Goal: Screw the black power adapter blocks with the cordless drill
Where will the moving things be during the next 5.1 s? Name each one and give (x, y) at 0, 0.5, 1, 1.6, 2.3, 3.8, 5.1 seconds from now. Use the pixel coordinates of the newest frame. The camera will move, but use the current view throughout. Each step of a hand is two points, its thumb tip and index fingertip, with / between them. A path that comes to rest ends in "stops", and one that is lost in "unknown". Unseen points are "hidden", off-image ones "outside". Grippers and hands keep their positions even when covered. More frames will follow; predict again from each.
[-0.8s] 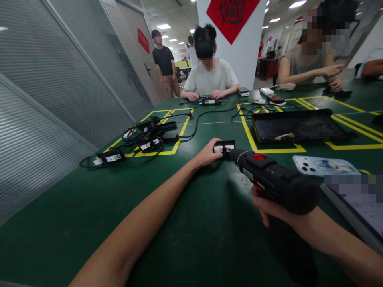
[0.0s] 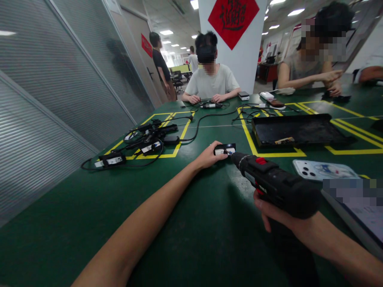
right hand: (257, 200)/(254, 201) (256, 200)/(254, 202) (256, 200)/(253, 200) (256, 200)/(250, 192) (257, 200)/(255, 202) stops

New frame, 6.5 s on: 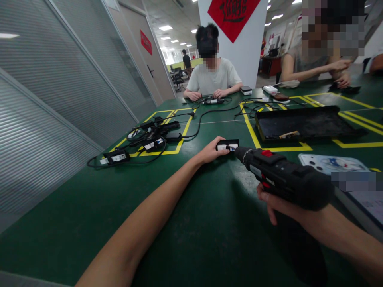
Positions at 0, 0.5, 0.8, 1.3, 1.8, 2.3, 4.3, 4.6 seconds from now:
right hand: (262, 193)/(260, 197) (262, 193)/(256, 189) (261, 193)/(259, 195) (261, 193)/(256, 191) (262, 192)/(259, 192) (263, 194)/(254, 179) (255, 198)/(257, 196) (254, 199)/(256, 199)

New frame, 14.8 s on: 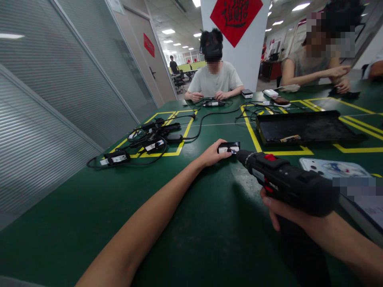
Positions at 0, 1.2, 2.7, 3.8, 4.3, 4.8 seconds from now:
right hand: (264, 199)/(264, 205) (265, 196)/(264, 200) (265, 197)/(260, 194) (263, 195)/(274, 222) (265, 196)/(264, 204) (263, 197)/(261, 199)

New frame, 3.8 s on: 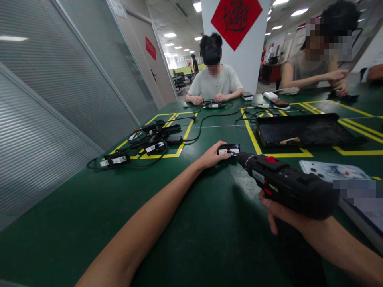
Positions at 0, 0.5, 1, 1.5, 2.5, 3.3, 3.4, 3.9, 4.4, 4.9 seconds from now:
right hand: (264, 197)/(275, 225) (265, 198)/(264, 206) (263, 199)/(261, 201) (264, 197)/(271, 217) (258, 200)/(261, 199) (265, 201)/(259, 196) (265, 200)/(259, 197) (266, 201)/(260, 199) (264, 200)/(260, 200) (264, 198)/(264, 206)

